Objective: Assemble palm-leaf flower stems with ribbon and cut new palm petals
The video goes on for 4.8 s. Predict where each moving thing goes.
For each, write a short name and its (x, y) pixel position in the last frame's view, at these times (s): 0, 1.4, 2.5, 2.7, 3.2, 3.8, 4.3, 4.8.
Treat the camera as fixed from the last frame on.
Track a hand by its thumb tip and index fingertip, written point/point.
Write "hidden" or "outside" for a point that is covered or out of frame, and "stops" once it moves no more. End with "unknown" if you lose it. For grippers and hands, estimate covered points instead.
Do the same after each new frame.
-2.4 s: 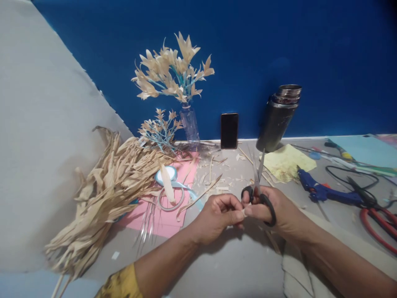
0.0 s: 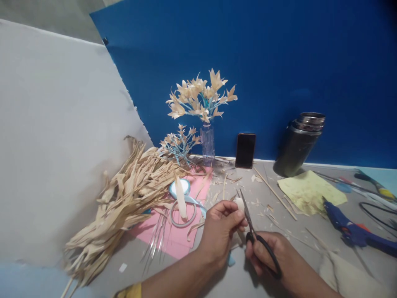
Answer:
black-handled scissors: (252, 229) (259, 225) (258, 237) (259, 241) (259, 242) stops
small palm-leaf petal piece: (239, 205) (241, 208) (237, 216) (237, 216) (237, 216) (237, 218) (235, 217) (234, 214)
left hand: (246, 212)/(237, 212) (241, 211)/(237, 211) (235, 217)/(232, 215) (235, 218)/(231, 216) (235, 219)/(231, 216) (235, 220)/(231, 216) (235, 217)/(229, 214) (236, 215)/(230, 214)
right hand: (243, 242)/(251, 266) (255, 232)/(258, 258) (261, 253)/(263, 276) (259, 260)/(269, 286) (256, 268)/(272, 284) (261, 274)/(277, 287) (264, 272)/(285, 288) (256, 266)/(289, 275)

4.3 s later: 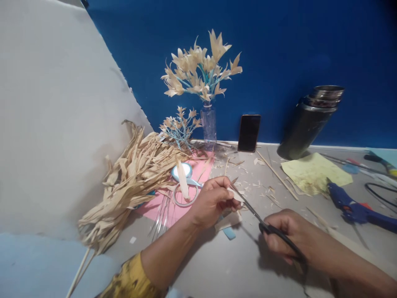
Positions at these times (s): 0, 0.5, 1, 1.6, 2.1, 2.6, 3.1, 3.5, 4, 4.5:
black-handled scissors: (261, 222) (262, 220) (265, 200) (282, 196) (260, 218) (260, 219) (267, 200) (287, 193) (275, 194) (260, 205)
small palm-leaf petal piece: (236, 196) (235, 194) (240, 193) (256, 209) (242, 198) (242, 198) (247, 197) (257, 203) (250, 200) (244, 198)
left hand: (236, 196)/(230, 193) (237, 195)/(231, 194) (244, 192)/(235, 193) (259, 209)/(250, 209) (242, 197)/(236, 197) (242, 197)/(235, 197) (247, 196)/(238, 198) (251, 196)/(246, 205) (252, 200)/(241, 200) (248, 195)/(240, 197)
right hand: (262, 244)/(282, 257) (255, 239)/(287, 246) (255, 216)/(270, 231) (260, 211)/(263, 206) (258, 231)/(266, 252) (257, 235)/(280, 254) (254, 216)/(263, 224) (263, 205)/(265, 203) (258, 209)/(263, 212) (253, 212)/(256, 233)

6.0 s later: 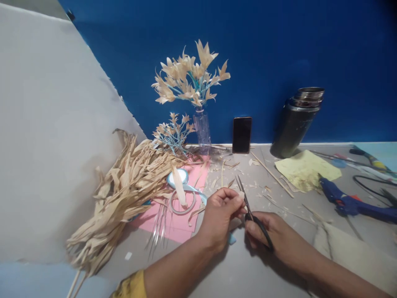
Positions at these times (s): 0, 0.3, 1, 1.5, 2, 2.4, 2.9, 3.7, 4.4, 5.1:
black-handled scissors: (249, 213) (248, 214) (248, 215) (274, 194) (276, 199) (254, 209) (248, 218) (251, 215) (252, 217) (285, 183)
small palm-leaf petal piece: (241, 196) (236, 194) (236, 193) (254, 211) (248, 204) (237, 195) (232, 192) (238, 198) (237, 198) (247, 159)
left hand: (246, 197)/(238, 200) (240, 193)/(233, 198) (240, 194)/(233, 198) (257, 206)/(249, 212) (256, 206)/(246, 208) (238, 191)/(231, 197) (235, 190)/(230, 197) (240, 195)/(236, 201) (240, 199)/(237, 204) (249, 160)/(246, 161)
right hand: (240, 226)/(253, 242) (238, 227)/(251, 245) (239, 228)/(258, 247) (254, 210)/(258, 207) (254, 212)/(258, 206) (244, 219)/(253, 237) (237, 233)/(256, 248) (244, 228)/(262, 249) (244, 233)/(268, 252) (272, 183)/(280, 207)

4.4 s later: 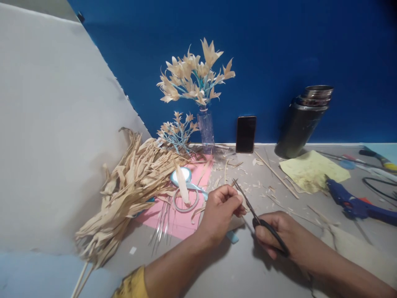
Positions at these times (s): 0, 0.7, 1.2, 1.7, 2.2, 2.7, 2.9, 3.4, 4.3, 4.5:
black-handled scissors: (255, 216) (290, 183) (313, 166) (286, 178) (283, 181) (282, 182) (276, 185) (280, 189) (269, 199) (278, 194)
small palm-leaf petal piece: (241, 197) (251, 158) hidden hidden hidden hidden hidden hidden hidden hidden
small palm-leaf petal piece: hidden hidden hidden (241, 195) (243, 193) (256, 191) (264, 201) (267, 206) (263, 209) (260, 206)
wide flat palm-leaf strip: hidden (237, 224) (237, 224) (238, 225) (249, 239) stops
left hand: (243, 198)/(240, 203) (253, 159)/(250, 160) (242, 161)/(247, 162) (227, 227)/(227, 227) (238, 193)/(241, 199) (252, 192)/(253, 190) (268, 207)/(262, 195) (268, 210)/(262, 212) (262, 217)/(259, 219) (249, 207)/(249, 212)
right hand: (247, 232)/(271, 252) (276, 183)/(284, 207) (298, 168)/(299, 189) (272, 184)/(284, 201) (268, 189)/(281, 201) (268, 195)/(267, 192) (266, 205)/(263, 196) (270, 204)/(269, 201) (268, 214)/(266, 214) (274, 208)/(273, 205)

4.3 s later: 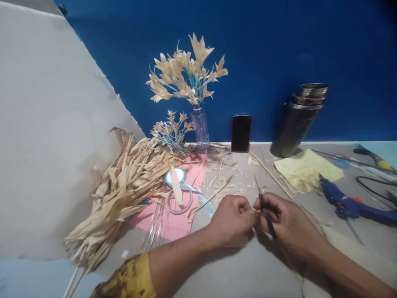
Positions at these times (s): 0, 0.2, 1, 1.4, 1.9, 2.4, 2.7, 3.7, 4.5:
black-handled scissors: (262, 201) (271, 196) (266, 198) (277, 185) (289, 180) (287, 181) (272, 192) (300, 214) (290, 188)
small palm-leaf petal piece: (255, 211) (252, 208) (259, 213) (255, 204) (259, 204) (258, 199) (260, 206) (263, 200) (263, 204)
left hand: (254, 219)/(251, 221) (242, 209)/(242, 214) (255, 214)/(251, 225) (250, 209)/(247, 218) (251, 210)/(246, 220) (251, 204)/(246, 215) (253, 207)/(249, 219) (252, 195)/(263, 218) (261, 200)/(255, 211)
right hand: (261, 216)/(259, 216) (266, 210)/(265, 207) (263, 214)/(262, 212) (264, 201)/(260, 189) (271, 194)/(269, 187) (269, 195)/(267, 187) (268, 202)/(268, 199) (279, 200)/(279, 200) (266, 202)/(269, 197)

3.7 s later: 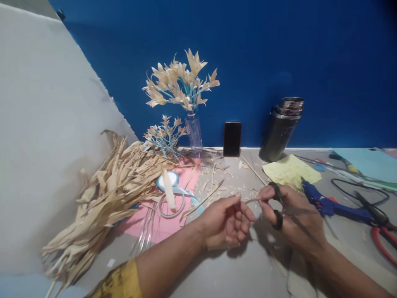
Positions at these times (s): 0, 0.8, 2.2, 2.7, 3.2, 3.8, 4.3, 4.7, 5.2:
black-handled scissors: (283, 212) (274, 189) (250, 217) (251, 216) (253, 215) (253, 215) (258, 194) (267, 191) (241, 208)
small palm-leaf petal piece: (251, 200) (250, 204) (229, 198) (228, 194) (227, 190) (227, 190) (233, 192) (245, 203) (229, 188)
left hand: (241, 196)/(251, 218) (249, 200)/(245, 211) (230, 198)/(225, 196) (230, 191)/(223, 192) (228, 188)/(222, 190) (228, 188)/(221, 192) (232, 188)/(224, 190) (253, 210)/(241, 210) (237, 194)/(227, 195)
right hand: (265, 200)/(265, 200) (254, 202)/(257, 198) (250, 242)/(253, 246) (254, 241)/(264, 246) (256, 235)/(271, 241) (249, 234)/(274, 240) (243, 211)/(248, 212) (249, 203)/(252, 202) (233, 220)/(249, 238)

